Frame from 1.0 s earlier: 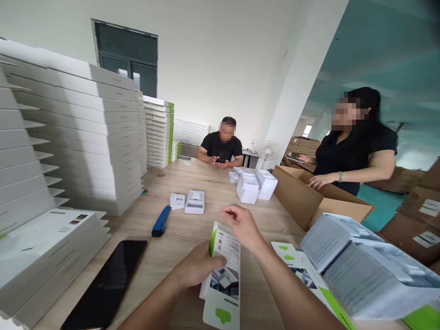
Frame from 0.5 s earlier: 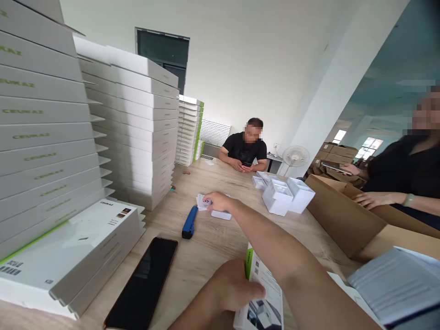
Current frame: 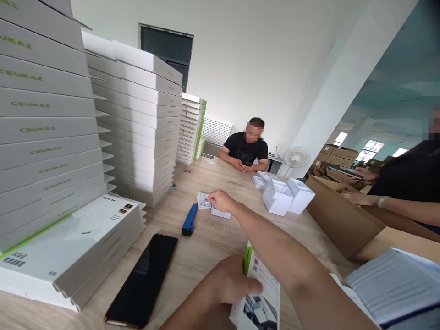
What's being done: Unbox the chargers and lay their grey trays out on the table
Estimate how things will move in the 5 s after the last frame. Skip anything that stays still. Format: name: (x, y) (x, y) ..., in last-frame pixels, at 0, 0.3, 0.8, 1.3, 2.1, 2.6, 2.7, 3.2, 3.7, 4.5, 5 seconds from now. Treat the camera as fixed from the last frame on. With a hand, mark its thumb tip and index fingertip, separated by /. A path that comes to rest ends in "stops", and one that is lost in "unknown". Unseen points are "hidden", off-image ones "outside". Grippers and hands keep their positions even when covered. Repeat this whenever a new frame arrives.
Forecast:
white and green charger box: (260, 293) (251, 276) (246, 280) (227, 240) (220, 254) (215, 234) (214, 234) (226, 248) (234, 269) (236, 301) (232, 309)
grey tray with charger: (221, 213) (221, 213) (221, 213) (236, 232) (267, 270) (285, 248) (285, 250) (282, 273) (290, 261) hidden hidden
small white printed card: (205, 199) (247, 194) hidden hidden hidden hidden hidden (167, 201) stops
left hand: (260, 294)/(263, 283) (255, 269)/(260, 259) (253, 273)/(263, 266) (233, 235)/(238, 218) (228, 272)/(229, 237) (243, 274)/(239, 220) (239, 270)/(236, 221) (228, 274)/(240, 236) (270, 282)/(265, 262) (283, 264)/(273, 256) (282, 276)/(273, 273)
right hand: (206, 200)/(208, 202) (253, 188)/(252, 191) (248, 206)/(250, 210) (238, 235)/(231, 230) (272, 302)/(263, 251) (293, 286)/(294, 240) (294, 290)/(296, 238) (286, 314)/(281, 248) (310, 280)/(296, 241) (299, 262)/(287, 247) (287, 276)/(287, 281)

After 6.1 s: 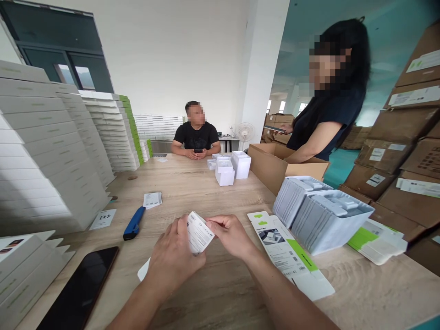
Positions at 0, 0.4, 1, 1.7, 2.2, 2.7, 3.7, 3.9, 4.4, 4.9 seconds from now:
white and green charger box: (194, 237) (189, 232) outside outside (13, 241) hidden hidden hidden hidden hidden
white and green charger box: (287, 253) (287, 253) (287, 253) (287, 253) (287, 253) (261, 254) (186, 255) (190, 252) (176, 236) (177, 238)
left hand: (196, 247)/(190, 220) (194, 239)/(185, 213) (187, 239)/(180, 222) (189, 251)/(186, 236) (188, 254)/(192, 234) (197, 244)/(198, 236) (184, 225)/(208, 232) (193, 229)/(202, 231) (185, 245)/(186, 211) (177, 253)/(182, 205)
right hand: (205, 221)/(199, 221) (199, 229)/(192, 213) outside outside (236, 232)/(240, 210) unknown

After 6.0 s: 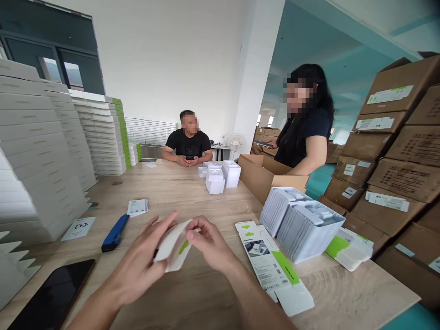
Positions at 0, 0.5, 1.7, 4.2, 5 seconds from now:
small white printed card: (78, 227) (78, 227) (78, 227) (78, 227) (68, 235)
white and green charger box: (172, 247) (180, 225) (185, 224) hidden (164, 240)
left hand: (165, 252)/(178, 215) (181, 242)/(165, 204) (175, 233)/(172, 210) unknown
right hand: (186, 239)/(187, 236) (196, 221)/(197, 212) (198, 226)/(187, 225) (75, 234)/(80, 234) (70, 245)/(69, 249)

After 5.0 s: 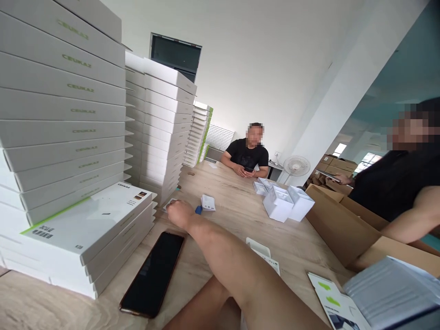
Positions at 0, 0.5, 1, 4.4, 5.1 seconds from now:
small white printed card: (169, 204) (279, 232) hidden hidden hidden
white and green charger box: (261, 257) (241, 292) (275, 307) (320, 317) (320, 317)
white and green charger box: (337, 305) (337, 305) (337, 305) (279, 242) (288, 252)
left hand: (260, 240)/(265, 247) (255, 266)/(261, 268) (289, 284)/(279, 279) (251, 233)/(252, 221) (249, 253)/(244, 205)
right hand: (171, 213)/(168, 215) (297, 236)/(290, 235) (298, 265)/(290, 258) (250, 238)/(261, 249) (273, 238)/(265, 218)

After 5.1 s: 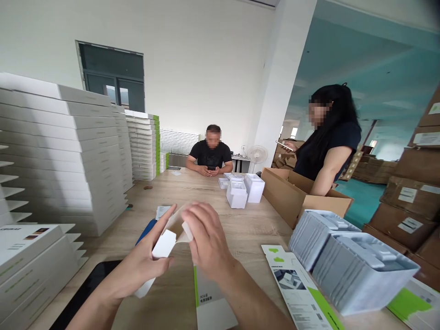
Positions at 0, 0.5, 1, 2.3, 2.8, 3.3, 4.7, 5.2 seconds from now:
white and green charger box: (165, 246) (173, 237) (174, 248) (167, 267) (191, 212) (177, 219) (191, 253) (210, 264)
left hand: (173, 255)/(174, 209) (173, 244)/(176, 209) (174, 253)/(182, 212) (174, 263)/(174, 209) (174, 229)/(167, 202) (169, 223)/(173, 215) (183, 240)/(196, 227) (186, 321)/(203, 299)
right hand: (192, 233)/(177, 217) (193, 230)/(185, 215) (189, 239)/(190, 235) (203, 223)/(196, 214) (206, 214)/(199, 213) (204, 214)/(201, 211) (217, 209)/(218, 217) (164, 224)/(155, 217)

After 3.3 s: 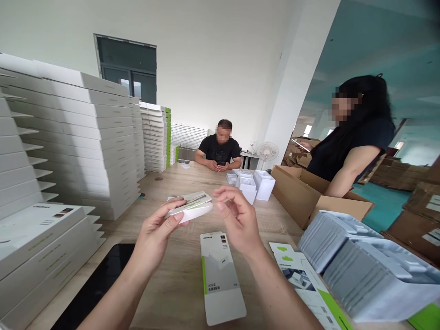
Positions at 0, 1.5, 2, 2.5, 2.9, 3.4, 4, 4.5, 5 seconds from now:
white and green charger box: (189, 209) (202, 243) (220, 255) (220, 249) (218, 257) (215, 256) (224, 256) (225, 254) (222, 255)
left hand: (182, 212)/(185, 205) (195, 230)/(206, 218) (196, 305)/(213, 287) (198, 301)/(221, 282) (197, 306)/(221, 284) (194, 309)/(217, 287) (204, 309)/(227, 283) (205, 304)/(232, 277) unknown
right hand: (217, 205)/(213, 202) (227, 202)/(228, 211) (174, 213)/(165, 206) (173, 210)/(170, 210) (177, 201)/(177, 206) (173, 217)/(172, 211) (173, 213)/(173, 211) (169, 208)/(169, 202) (165, 210)/(170, 207)

